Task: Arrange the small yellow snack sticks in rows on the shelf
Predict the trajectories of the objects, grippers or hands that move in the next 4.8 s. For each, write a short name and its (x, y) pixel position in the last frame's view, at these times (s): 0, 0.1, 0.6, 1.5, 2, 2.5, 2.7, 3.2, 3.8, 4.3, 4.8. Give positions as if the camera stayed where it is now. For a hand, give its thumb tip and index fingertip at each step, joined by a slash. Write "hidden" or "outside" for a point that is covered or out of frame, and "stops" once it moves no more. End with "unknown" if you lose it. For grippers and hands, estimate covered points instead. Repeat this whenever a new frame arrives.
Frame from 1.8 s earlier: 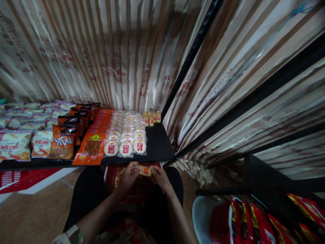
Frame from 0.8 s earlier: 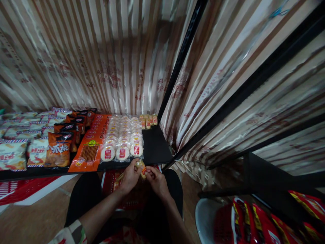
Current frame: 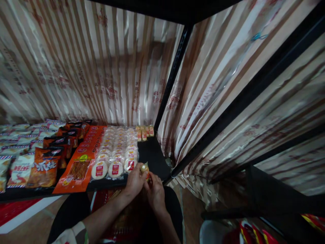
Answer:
small yellow snack stick with red label: (146, 172) (148, 168) (149, 158) (151, 145) (153, 140) (153, 136) (152, 135) stops
left hand: (146, 171)/(145, 167) (146, 169)/(147, 164) (147, 161)/(149, 154) (151, 149)/(150, 144) (149, 146)/(148, 141) (147, 147)/(148, 141) stops
right hand: (147, 180)/(148, 172) (148, 176)/(150, 170) (150, 165)/(151, 159) (153, 152)/(153, 147) (153, 144)/(156, 142) (152, 140)/(154, 139) (152, 139)/(153, 137) (151, 138)/(151, 138) (150, 139)/(152, 134) (151, 139)/(151, 136) (152, 139)/(150, 137)

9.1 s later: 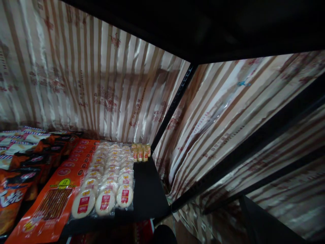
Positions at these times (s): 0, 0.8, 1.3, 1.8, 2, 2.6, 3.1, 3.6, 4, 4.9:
small yellow snack stick with red label: hidden hidden outside outside outside outside (128, 241) outside outside outside
right hand: (168, 217)/(166, 213) (162, 238)/(158, 237) outside outside outside outside outside/(132, 234) outside/(126, 239) outside outside

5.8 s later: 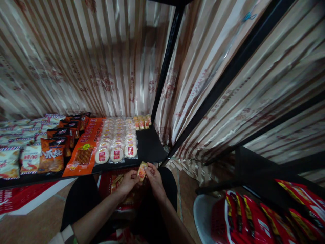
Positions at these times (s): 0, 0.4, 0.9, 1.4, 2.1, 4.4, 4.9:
small yellow snack stick with red label: (142, 171) (144, 166) (148, 163) (147, 153) (150, 144) (153, 121) (153, 121)
left hand: (142, 177)/(140, 176) (144, 173)/(142, 172) (145, 170)/(145, 168) (144, 160)/(145, 158) (149, 150)/(150, 149) (154, 129)/(155, 127) (152, 129)/(150, 127)
right hand: (145, 167)/(146, 164) (144, 171)/(144, 168) (148, 166)/(148, 165) (149, 156)/(148, 154) (151, 149)/(151, 145) (153, 132)/(155, 125) (153, 131)/(154, 124)

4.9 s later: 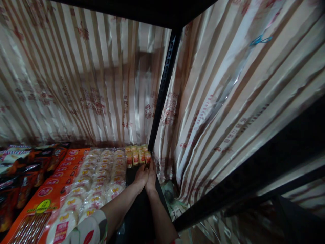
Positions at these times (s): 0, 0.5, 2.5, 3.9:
left hand: (147, 169)/(146, 164) (146, 169)/(143, 164) (143, 165)/(141, 158) (143, 191)/(146, 187)
right hand: (149, 170)/(151, 159) (149, 168)/(150, 158) (144, 167)/(146, 159) (144, 189)/(142, 179)

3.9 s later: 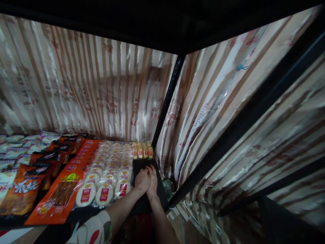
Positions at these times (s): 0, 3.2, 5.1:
right hand: (148, 175)/(146, 168) (111, 241)/(107, 235) outside/(111, 241)

